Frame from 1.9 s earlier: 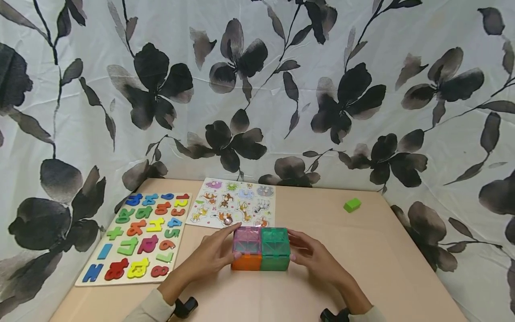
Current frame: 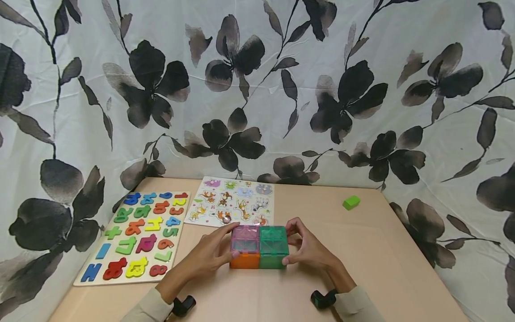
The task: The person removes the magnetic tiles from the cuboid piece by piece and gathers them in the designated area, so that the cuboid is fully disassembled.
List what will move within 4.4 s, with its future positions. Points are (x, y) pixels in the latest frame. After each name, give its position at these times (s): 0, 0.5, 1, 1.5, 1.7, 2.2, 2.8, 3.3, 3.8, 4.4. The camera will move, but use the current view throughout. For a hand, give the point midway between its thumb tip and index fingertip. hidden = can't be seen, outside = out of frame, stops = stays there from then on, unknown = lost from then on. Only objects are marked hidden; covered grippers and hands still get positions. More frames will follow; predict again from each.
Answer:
right hand: (282, 245) (283, 244) (284, 244) (283, 242) (284, 243) (287, 249) (286, 250) (285, 249) (285, 247) (296, 239)

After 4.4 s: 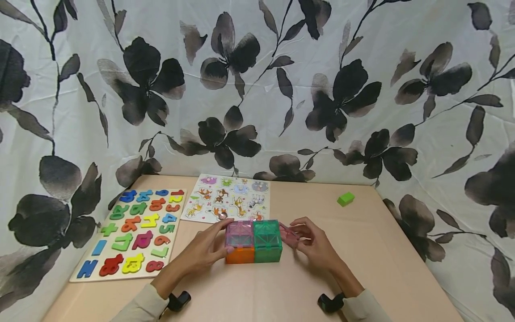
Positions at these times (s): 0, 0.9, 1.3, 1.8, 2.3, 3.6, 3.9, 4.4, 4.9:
pink square magnetic tile: (289, 235) (296, 213) (291, 213) stops
green square magnetic tile: (267, 234) (267, 234) (267, 234) (267, 234) (266, 233) (320, 211) stops
right hand: (291, 236) (303, 207) (296, 206) (287, 217) (273, 237) (329, 212) (329, 216) (281, 245) (273, 254)

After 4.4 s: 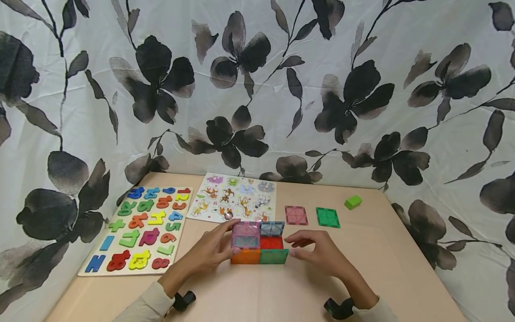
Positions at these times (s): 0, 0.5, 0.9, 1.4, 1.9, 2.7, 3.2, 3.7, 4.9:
green square magnetic tile: (274, 257) (274, 258) (304, 237) (349, 219) (362, 220) stops
blue square magnetic tile: (272, 229) (272, 229) (272, 229) (272, 229) (272, 229) (273, 228) (274, 230) (298, 231) (303, 239)
right hand: (287, 247) (279, 256) (313, 234) (362, 219) (376, 224) (282, 227) (279, 229) (309, 232) (276, 248)

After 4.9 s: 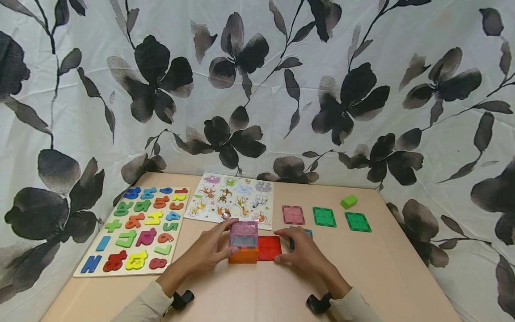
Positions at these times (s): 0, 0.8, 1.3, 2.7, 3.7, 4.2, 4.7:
red square magnetic tile: (270, 248) (273, 255) (308, 240) (337, 245) stops
pink square magnetic tile: (244, 234) (244, 234) (244, 234) (244, 234) (245, 232) (283, 219) (344, 228)
right hand: (273, 247) (278, 251) (317, 238) (259, 242) (255, 233) (293, 227) (353, 236)

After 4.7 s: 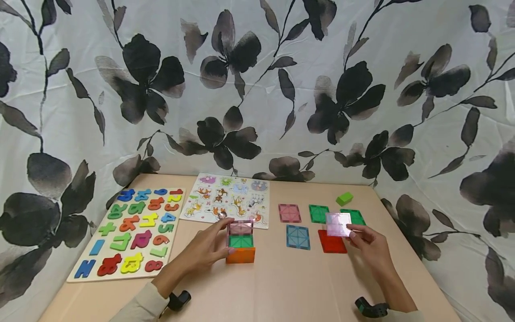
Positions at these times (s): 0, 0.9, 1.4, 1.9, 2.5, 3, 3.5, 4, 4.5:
pink square magnetic tile: (339, 224) (359, 238) stops
orange square magnetic tile: (241, 256) (241, 256) (241, 256) (239, 257) (264, 258) (302, 267) (305, 271) stops
right hand: (349, 232) (360, 239) (278, 249) (243, 263) (271, 263) (310, 272) (304, 268) (254, 236) (246, 225)

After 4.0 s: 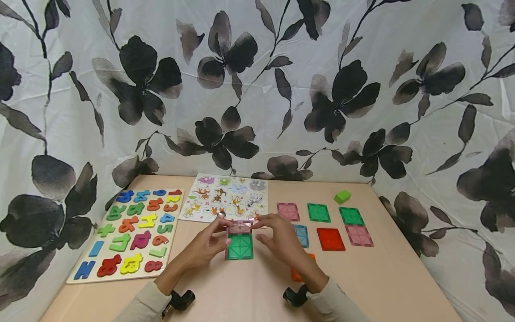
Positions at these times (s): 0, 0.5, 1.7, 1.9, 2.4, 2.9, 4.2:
pink square magnetic tile: (241, 227) (240, 226) (334, 255) (342, 264) (339, 268) stops
pink square magnetic tile: (227, 242) (227, 242) (228, 243) (227, 243) (228, 242) (223, 241) (236, 250)
green square magnetic tile: (241, 247) (241, 247) (241, 247) (241, 247) (241, 247) (241, 247) (274, 253)
left hand: (230, 235) (231, 234) (230, 234) (231, 234) (231, 234) (224, 233) (229, 251)
right hand: (253, 235) (245, 224) (344, 259) (353, 269) (348, 272) (275, 251) (271, 255)

